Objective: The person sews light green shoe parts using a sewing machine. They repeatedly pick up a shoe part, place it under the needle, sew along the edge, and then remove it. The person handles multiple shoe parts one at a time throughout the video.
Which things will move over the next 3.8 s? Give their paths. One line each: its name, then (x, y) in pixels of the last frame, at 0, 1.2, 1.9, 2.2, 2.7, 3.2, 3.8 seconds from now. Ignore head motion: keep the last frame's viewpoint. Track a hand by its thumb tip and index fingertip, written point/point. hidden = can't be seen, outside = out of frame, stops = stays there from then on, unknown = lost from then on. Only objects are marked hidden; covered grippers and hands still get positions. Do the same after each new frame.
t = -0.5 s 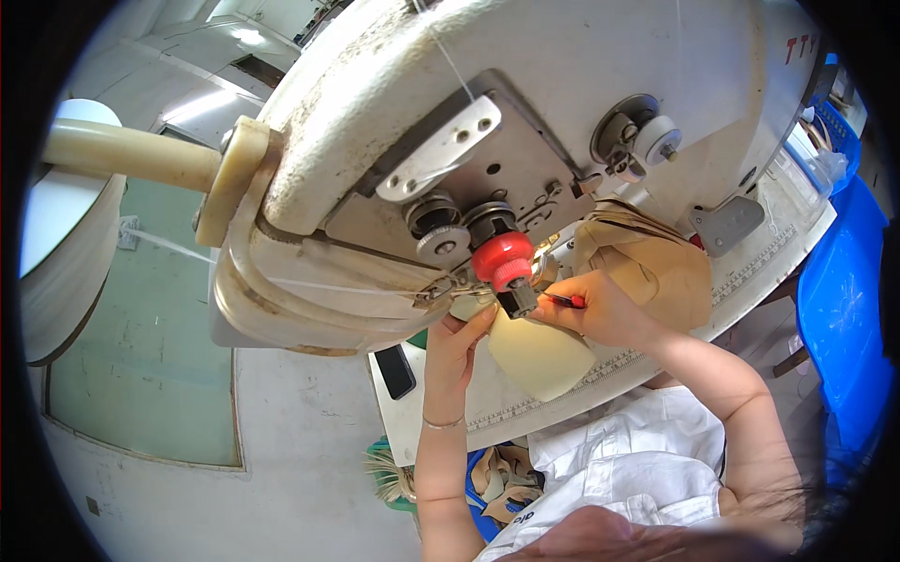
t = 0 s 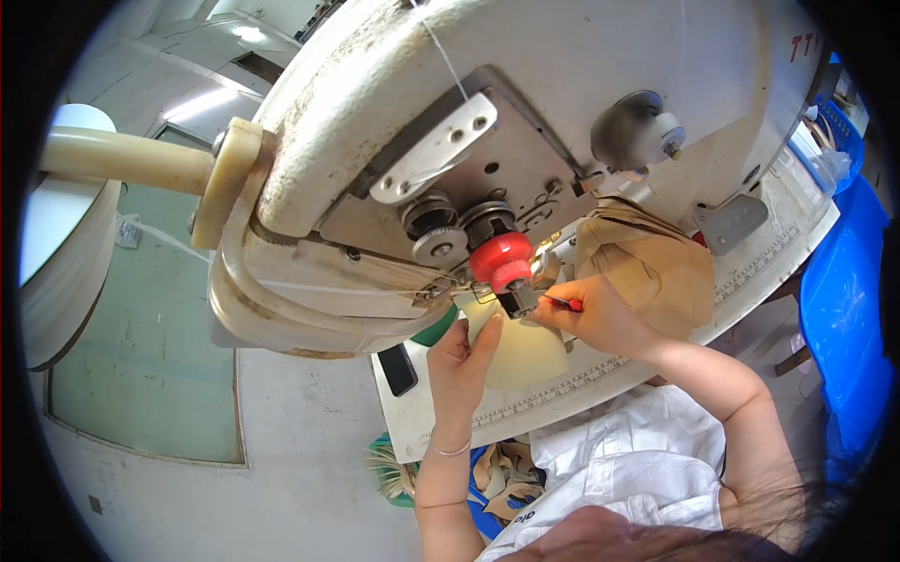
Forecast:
light green shoe part: (523, 351) (499, 323) (524, 336) (518, 330) (516, 335) (509, 338) (502, 340)
red thread snips: (567, 303) (563, 304) (565, 302) (566, 298) (569, 306) (560, 315) (563, 352)
left hand: (496, 324)/(495, 316) (467, 313)/(479, 298) (500, 314)/(498, 305) (490, 305)/(493, 295) (501, 317)/(499, 305) (480, 303)/(477, 290) (496, 317)/(498, 307)
right hand: (533, 314)/(545, 321) (528, 311)/(543, 327) (533, 313)/(545, 318) (534, 306)/(549, 318) (536, 316)/(549, 327) (529, 318)/(541, 339) (533, 359)/(539, 361)

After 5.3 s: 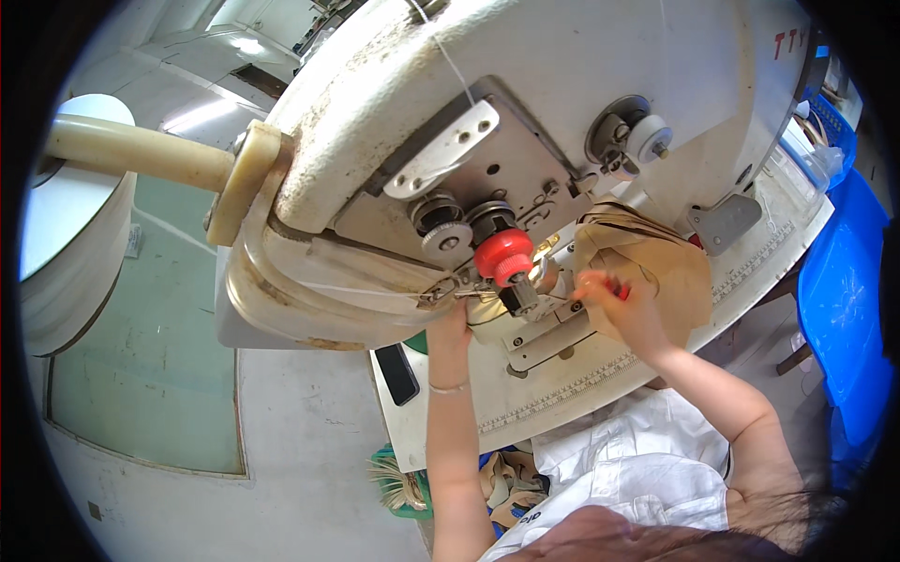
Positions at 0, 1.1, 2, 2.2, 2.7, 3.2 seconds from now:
red thread snips: (613, 287) (608, 377) (492, 352) (482, 367) (506, 395) (529, 412)
tan shoe lining piece: (658, 278) (542, 445) (491, 430) (482, 449) hidden hidden
light green shoe part with dark green inside: hidden (407, 313) (477, 375) (454, 372) (419, 400) (447, 399)
left hand: (460, 278)/(451, 260) (450, 355)/(446, 335) (492, 427)/(508, 415) (438, 389)/(453, 369) (453, 431)/(434, 392) (484, 445)/(464, 405)
right hand: (588, 283)/(582, 288) (590, 395)/(571, 388) (501, 347)/(477, 328) (488, 370)/(457, 354) (486, 415)/(466, 399) (506, 431)/(500, 417)

